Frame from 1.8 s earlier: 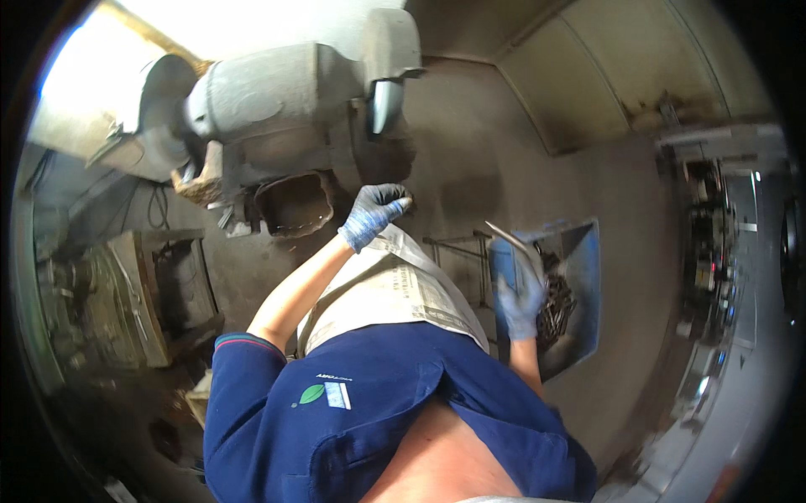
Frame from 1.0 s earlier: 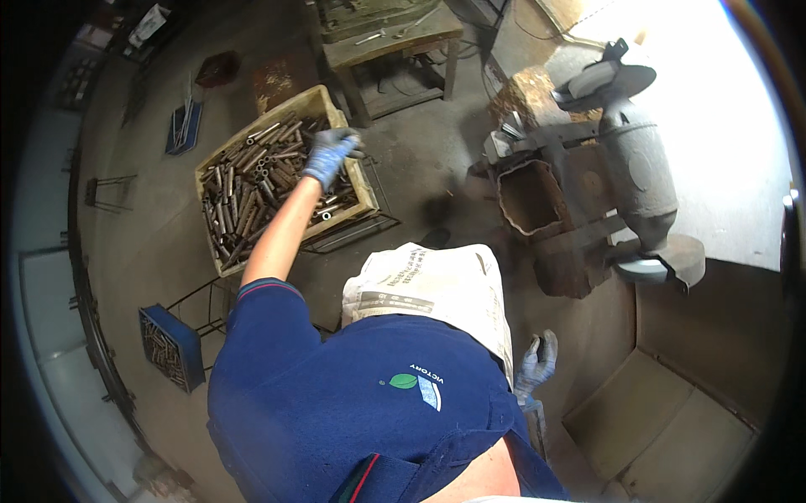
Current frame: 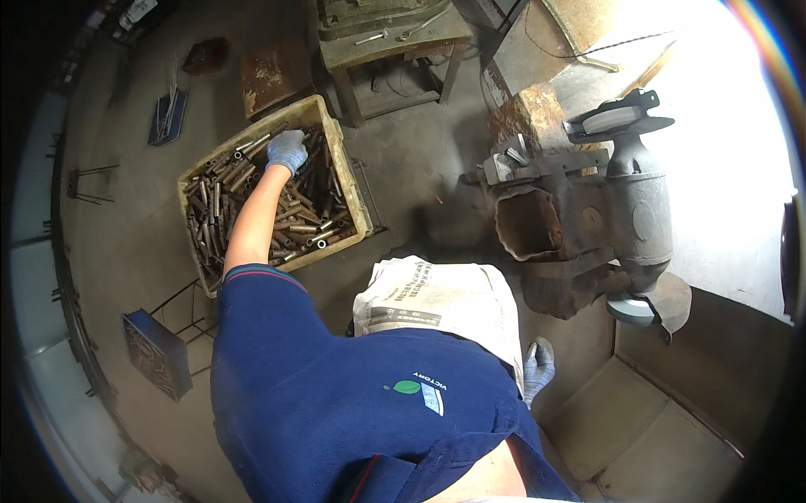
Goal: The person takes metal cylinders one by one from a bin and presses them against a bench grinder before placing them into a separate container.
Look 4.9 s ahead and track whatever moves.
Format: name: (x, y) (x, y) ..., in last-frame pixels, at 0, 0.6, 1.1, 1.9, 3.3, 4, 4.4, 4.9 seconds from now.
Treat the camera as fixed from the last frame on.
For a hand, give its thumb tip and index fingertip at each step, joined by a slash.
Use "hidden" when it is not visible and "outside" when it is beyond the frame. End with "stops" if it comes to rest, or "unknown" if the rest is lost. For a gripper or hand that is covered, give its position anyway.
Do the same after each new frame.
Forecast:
perforated metal cylinder: hidden hidden (445, 144) (582, 317) (595, 311) (592, 308) (593, 289) (607, 311)
left hand: (297, 147)/(300, 143) (304, 147)/(303, 148) (424, 141)/(432, 137) (585, 298)/(582, 303) (594, 298)/(595, 299) (594, 295)/(594, 296) (592, 274)/(592, 277) (599, 288)/(601, 287)
right hand: (532, 347)/(536, 340) (526, 353)/(532, 346) (530, 324)/(540, 310) (566, 336)/(578, 331) (589, 331)/(592, 328) (585, 328)/(586, 322) (589, 310)/(591, 304) (587, 336)/(605, 332)

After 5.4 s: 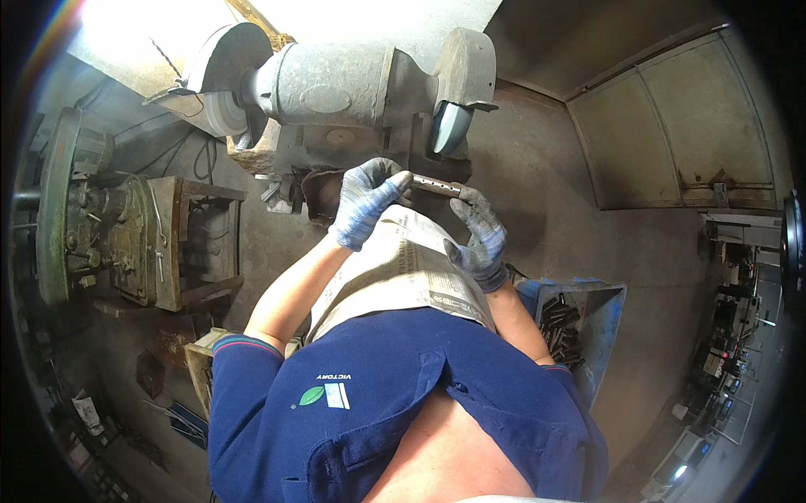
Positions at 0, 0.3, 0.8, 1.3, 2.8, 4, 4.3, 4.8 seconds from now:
perforated metal cylinder: (436, 186) (432, 181) (438, 173) (450, 163) (427, 177) (445, 161) (432, 159) (447, 161)
left hand: (407, 176)/(405, 180) (418, 175)/(406, 174) (413, 175)/(414, 167) (431, 158)/(434, 158) (396, 178)/(401, 169) (428, 160)/(430, 161) (417, 157)/(420, 157) (428, 157)/(431, 159)
right hand: (442, 237)/(453, 202) (438, 230)/(453, 197) (461, 207)/(460, 189) (478, 177)/(469, 172) (439, 239)/(451, 198) (465, 182)/(465, 173) (451, 178)/(451, 169) (465, 178)/(461, 173)

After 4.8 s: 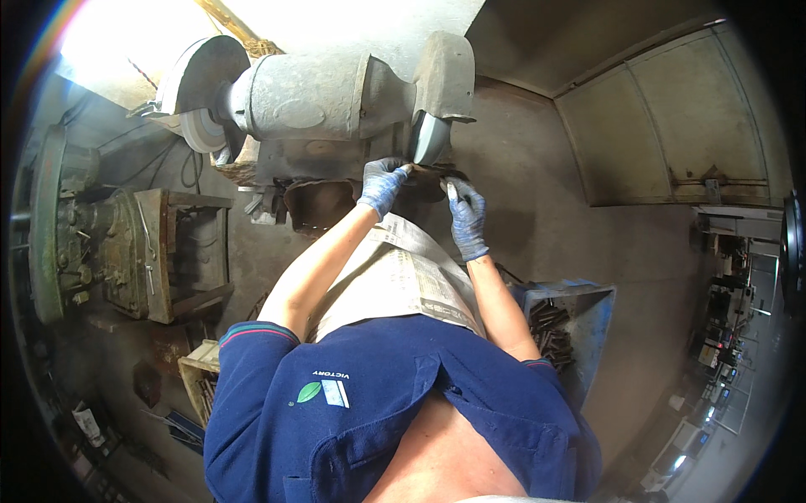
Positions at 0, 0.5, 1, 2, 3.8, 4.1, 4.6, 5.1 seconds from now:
perforated metal cylinder: (429, 170) (399, 165) (424, 217) hidden hidden hidden hidden hidden
perforated metal cylinder: hidden hidden hidden hidden (237, 302) (340, 254) (396, 233) (414, 203)
left hand: (410, 166)/(413, 168) (381, 164)/(384, 165) (396, 210)/(401, 202) (377, 247)/(377, 238) (219, 315)/(227, 306) (314, 252)/(323, 246) (371, 219)/(379, 222) (389, 197)/(394, 194)
right hand: (448, 187)/(445, 181) (419, 185)/(418, 176) (416, 273)/(438, 239) (545, 337)/(554, 329) (376, 287)/(360, 269) (363, 294)/(363, 262) (402, 262)/(410, 246) (428, 231)/(430, 215)

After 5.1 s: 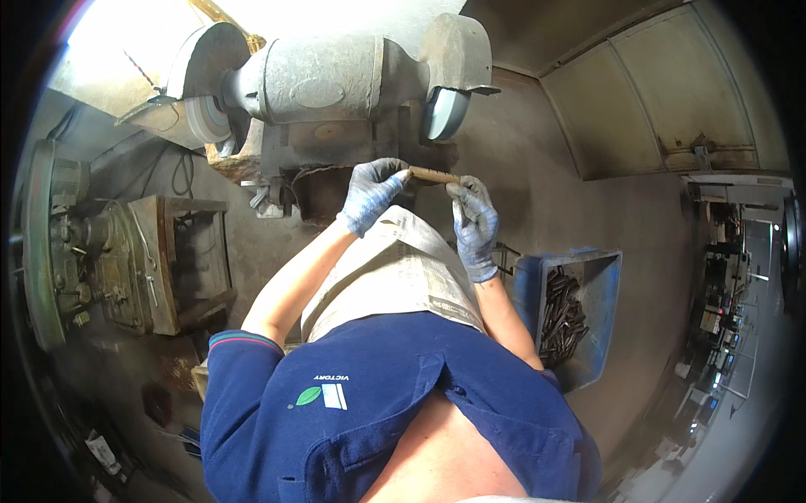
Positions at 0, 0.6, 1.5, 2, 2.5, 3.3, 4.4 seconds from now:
perforated metal cylinder: (433, 176) (445, 149) (427, 147) (410, 146) (426, 170) (433, 151) (425, 161)
left hand: (407, 172)/(412, 169) (425, 148)/(430, 147) (413, 144)/(417, 145) (388, 146)/(391, 145) (392, 168)/(396, 165) (410, 150)/(413, 150) (399, 144)/(400, 155)
right hand: (448, 203)/(450, 187) (462, 170)/(463, 157) (447, 163)/(446, 156) (426, 168)/(428, 155) (441, 226)/(451, 186) (457, 171)/(453, 161) (439, 200)/(443, 171)

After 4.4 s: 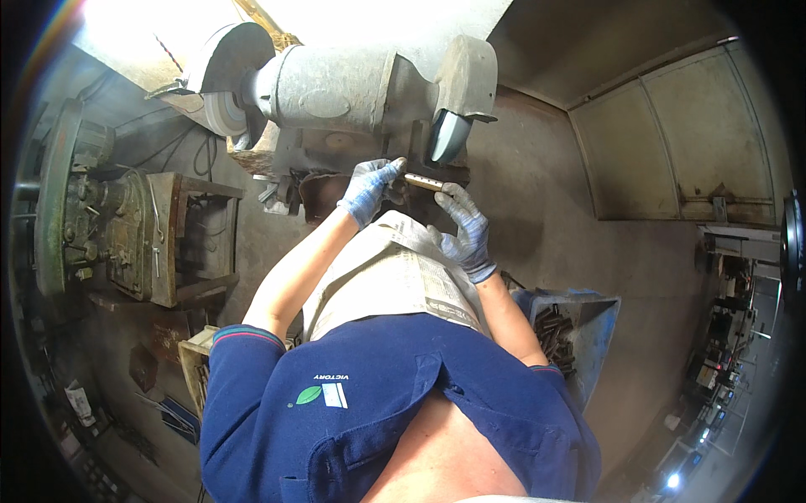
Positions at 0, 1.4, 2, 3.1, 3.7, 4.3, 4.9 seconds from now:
perforated metal cylinder: (424, 182) (450, 170) (426, 166) (414, 161) (437, 219) (551, 335) hidden
left hand: (402, 163)/(403, 173) (432, 166)/(436, 167) (411, 161)/(415, 163) (395, 159)/(398, 158) (407, 213)/(415, 204) (376, 222)/(380, 222) (283, 243)/(287, 244)
right hand: (433, 223)/(440, 195) (470, 187)/(467, 181) (445, 182)/(445, 178) (434, 183)/(428, 177) (428, 273)/(455, 241) (531, 350)/(553, 345) (440, 259)/(440, 254)

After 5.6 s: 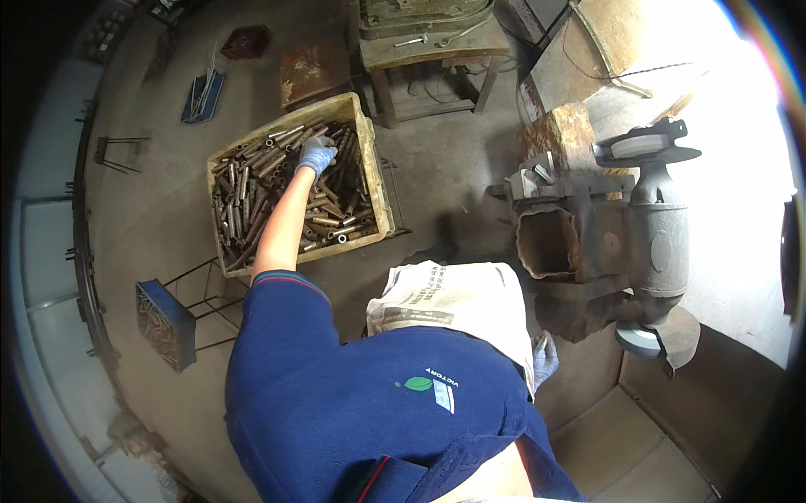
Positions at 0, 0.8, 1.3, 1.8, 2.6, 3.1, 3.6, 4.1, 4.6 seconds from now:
perforated metal cylinder: hidden (330, 135) (584, 284) (597, 335) (603, 334) (605, 336) (608, 319) (604, 331) (607, 311)
left hand: (334, 150)/(331, 143) (339, 135)/(335, 133) (582, 284)/(574, 284) (604, 314)/(595, 311) (603, 316)/(604, 316) (604, 323)/(604, 325) (606, 303)/(606, 306) (606, 315)/(604, 318) (606, 293)/(604, 296)
right hand: (542, 337)/(542, 332) (539, 339)/(540, 333) (563, 315)/(585, 300) (584, 357)/(593, 353) (583, 352)/(597, 351) (593, 355)/(602, 353) (598, 337)/(604, 335) (596, 346)/(597, 344) (597, 331)/(600, 324)

